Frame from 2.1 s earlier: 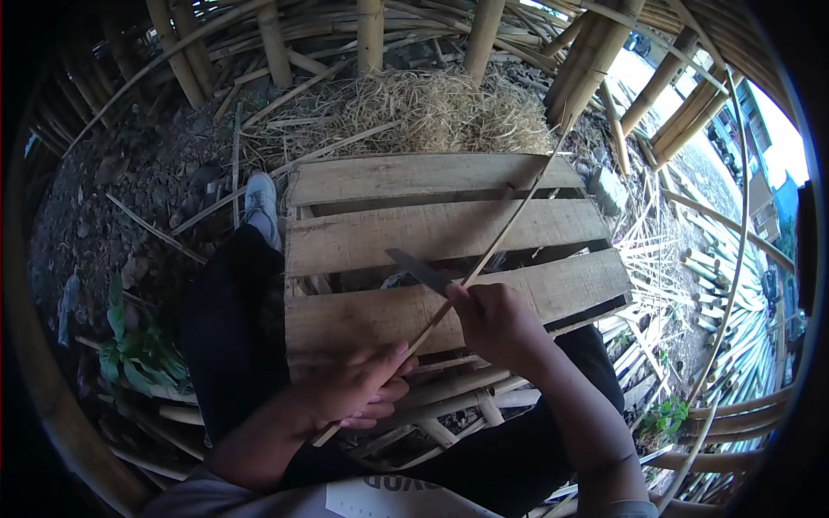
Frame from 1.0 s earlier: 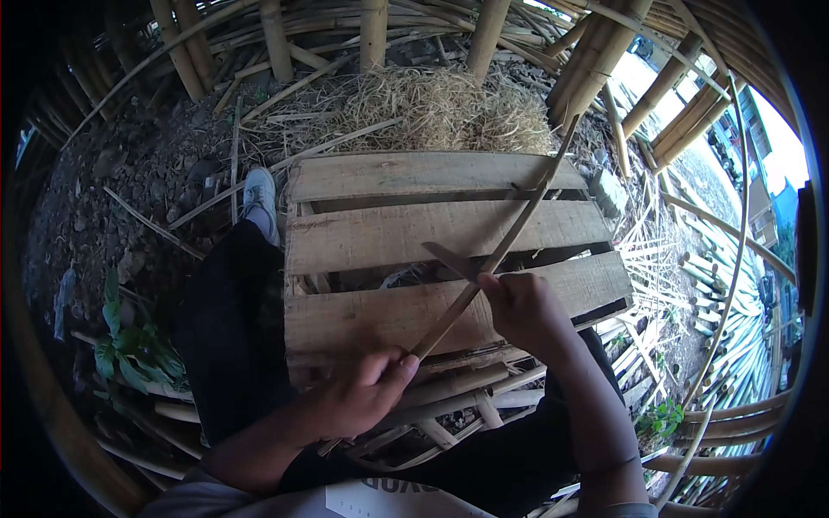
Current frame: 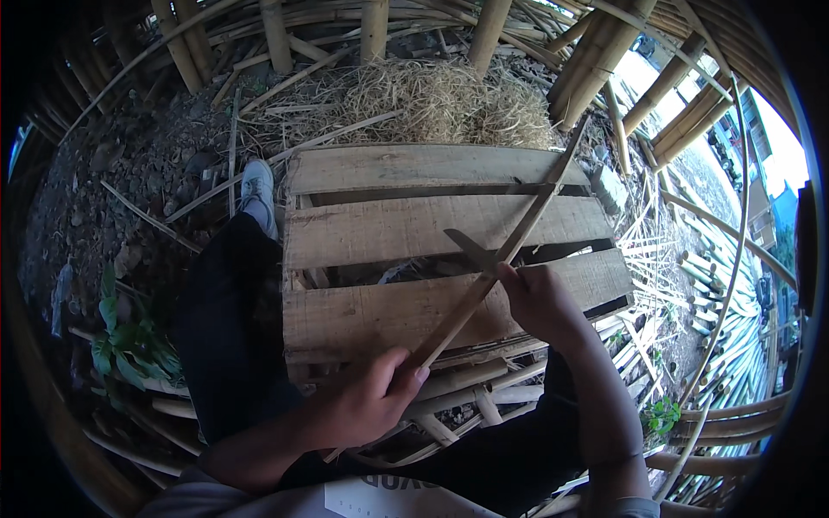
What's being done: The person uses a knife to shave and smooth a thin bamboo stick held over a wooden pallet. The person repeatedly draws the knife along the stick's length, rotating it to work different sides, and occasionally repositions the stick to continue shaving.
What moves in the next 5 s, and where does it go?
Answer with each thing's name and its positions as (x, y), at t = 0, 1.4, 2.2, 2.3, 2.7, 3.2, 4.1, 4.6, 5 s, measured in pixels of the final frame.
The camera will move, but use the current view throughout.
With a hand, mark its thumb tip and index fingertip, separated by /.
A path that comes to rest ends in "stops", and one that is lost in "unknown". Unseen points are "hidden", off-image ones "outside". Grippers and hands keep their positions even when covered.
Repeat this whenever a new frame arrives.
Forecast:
thin bamboo stick: (478, 290) (435, 263) (412, 252) (415, 253) (418, 251) (417, 250) (428, 248) (433, 251) (457, 253)
knife with pink handle: (488, 260) (505, 268) (546, 285) (533, 283) (543, 283) (521, 282) (513, 296) (576, 227) (635, 234)
left hand: (425, 378)/(410, 378) (376, 342)/(370, 373) (353, 328)/(352, 359) (354, 330)/(354, 361) (354, 329)/(355, 358) (355, 331)/(355, 356) (364, 329)/(359, 356) (368, 333)/(364, 362) (381, 333)/(377, 365)
right hand: (497, 270)/(510, 303) (538, 294)/(522, 257) (565, 331)/(559, 292) (553, 337)/(543, 297) (570, 330)/(556, 290) (552, 331)/(538, 289) (551, 356)/(531, 303) (598, 270)/(579, 227) (628, 257)/(629, 232)

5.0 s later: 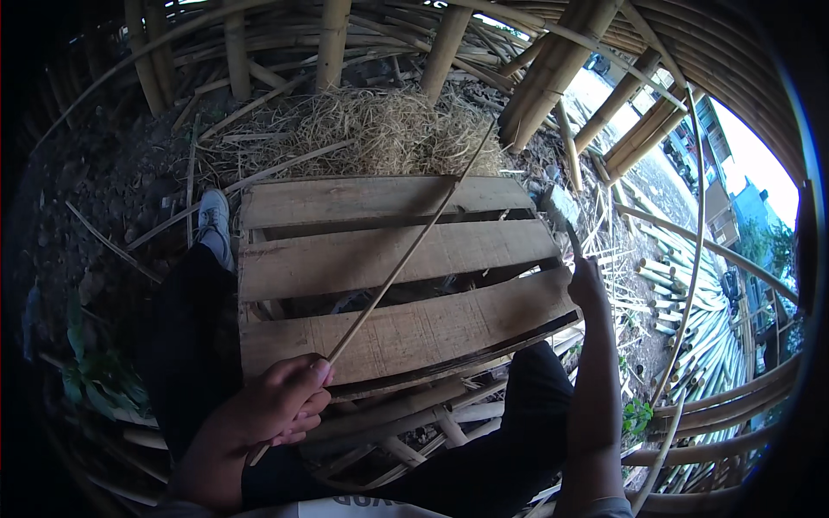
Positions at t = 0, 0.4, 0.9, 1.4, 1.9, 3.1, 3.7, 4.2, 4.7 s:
thin bamboo stick: (387, 284) (401, 296) (395, 294) (393, 299) (403, 295) (394, 296) (393, 295) (392, 300) (400, 304)
knife with pink handle: (575, 246) (445, 252) (430, 226) (432, 232) (450, 227) (429, 248) (419, 246) (431, 248) (440, 228)
left hand: (322, 363)/(322, 392) (343, 369)/(353, 400) (338, 364)/(340, 405) (339, 367)/(338, 406) (340, 364)/(339, 406) (333, 363)/(332, 406) (335, 356)/(335, 400) (331, 364)/(332, 406) (343, 366)/(353, 407)
right hand: (569, 269)/(569, 244) (458, 258)/(461, 276) (436, 223)/(454, 267) (438, 234)/(460, 277) (457, 225)/(469, 264) (444, 250)/(454, 274) (429, 245)/(441, 271) (435, 249)/(454, 272) (448, 231)/(461, 264)

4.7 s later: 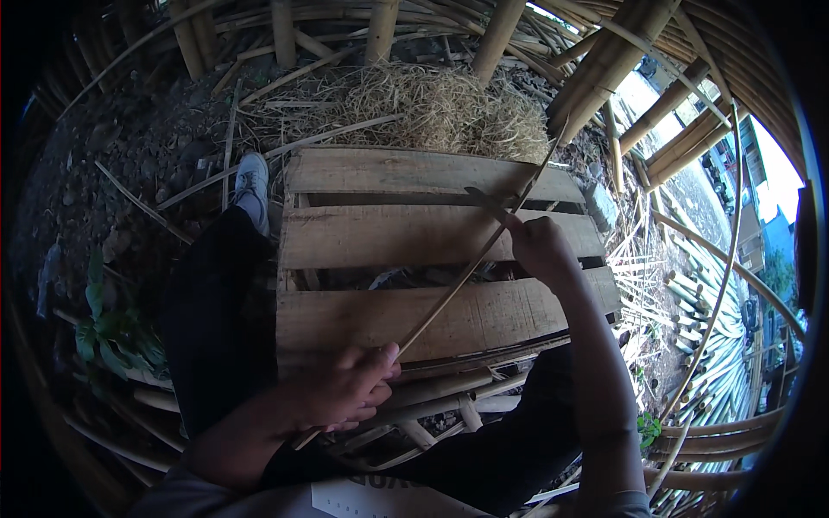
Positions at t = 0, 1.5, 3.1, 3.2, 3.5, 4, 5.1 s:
knife with pink handle: (500, 214) (487, 233) (489, 220) (471, 235) (446, 260) (482, 245) (485, 238)
right hand: (507, 218)/(516, 253) (502, 242)/(506, 259) (501, 225)/(508, 261) (488, 237)/(498, 270) (467, 260)/(485, 288) (489, 257)/(499, 285) (487, 249)/(501, 279)

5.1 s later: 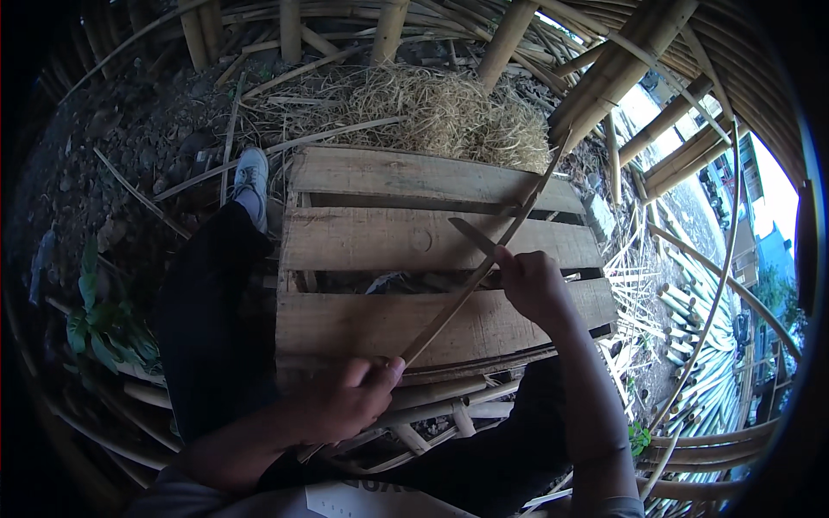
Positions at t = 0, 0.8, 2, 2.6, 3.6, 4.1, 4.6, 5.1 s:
knife with pink handle: (488, 246) (453, 278) (448, 274) (441, 288) (493, 239) (478, 250) (463, 264) (458, 263)
left hand: (391, 362)/(388, 396) (393, 354)/(387, 395) (393, 343)/(384, 389) (393, 362)/(385, 397) (393, 367)/(387, 398) (395, 363)/(391, 395) stops
right hand: (490, 257)/(502, 287) (476, 285)/(482, 306) (475, 273)/(483, 304) (470, 286)/(477, 302) (492, 253)/(505, 283) (488, 254)/(500, 285) (477, 259)/(494, 291) (474, 259)/(491, 293)

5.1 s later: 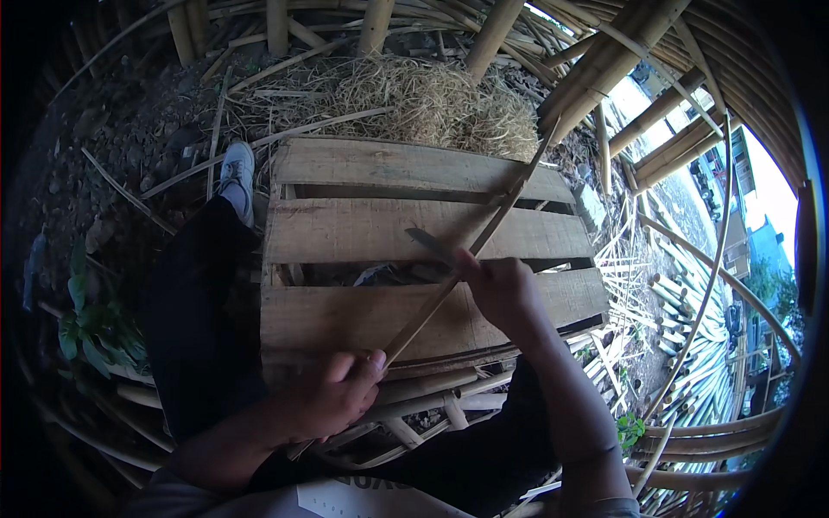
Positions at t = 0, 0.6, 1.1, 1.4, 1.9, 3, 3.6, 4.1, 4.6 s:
knife with pink handle: (448, 254) (460, 240) (446, 246) (460, 236) (458, 236) (445, 254) (420, 272) (415, 285) (396, 305)
right hand: (464, 249)/(482, 284) (461, 249)/(476, 289) (457, 246)/(470, 288) (462, 241)/(477, 283) (471, 233)/(485, 279) (458, 255)/(474, 295) (442, 265)/(462, 305) (441, 277)/(459, 316) (424, 291)/(445, 325)

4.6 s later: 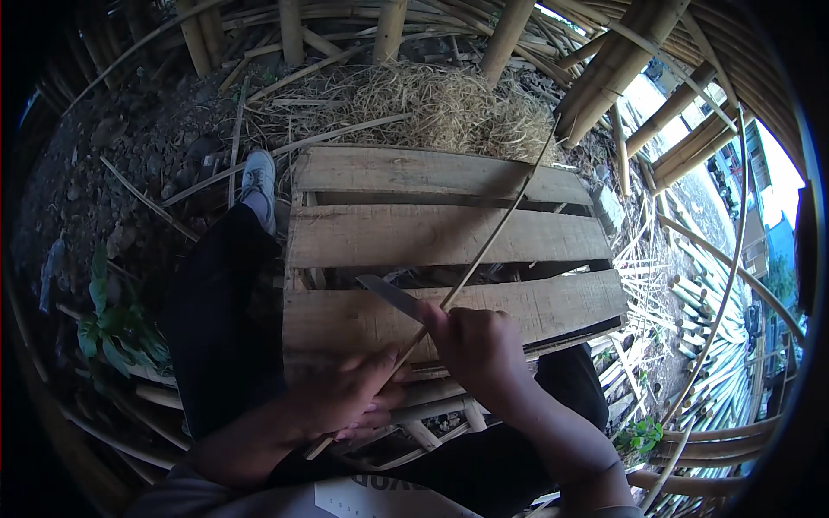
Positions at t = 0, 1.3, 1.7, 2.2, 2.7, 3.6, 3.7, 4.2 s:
thin bamboo stick: (455, 293) (454, 288) (446, 285) (424, 275) (427, 273) (423, 260) (419, 264) (409, 248)
knife with pink handle: (413, 308) (426, 300) (429, 318) (470, 348) (479, 308) (481, 253) (539, 239) (493, 250)
left hand: (393, 347)/(403, 386) (394, 353)/(395, 391) (386, 343)/(388, 385) (367, 333)/(365, 377) (370, 334)/(368, 373) (353, 325)/(353, 372) (357, 327)/(357, 371) (351, 319)/(357, 365)
right hand: (440, 294)/(461, 327) (449, 289)/(472, 323) (452, 314)/(471, 335) (519, 347)/(488, 336) (529, 328)/(498, 305) (516, 277)/(493, 254) (560, 268)/(547, 246) (528, 276)/(509, 253)

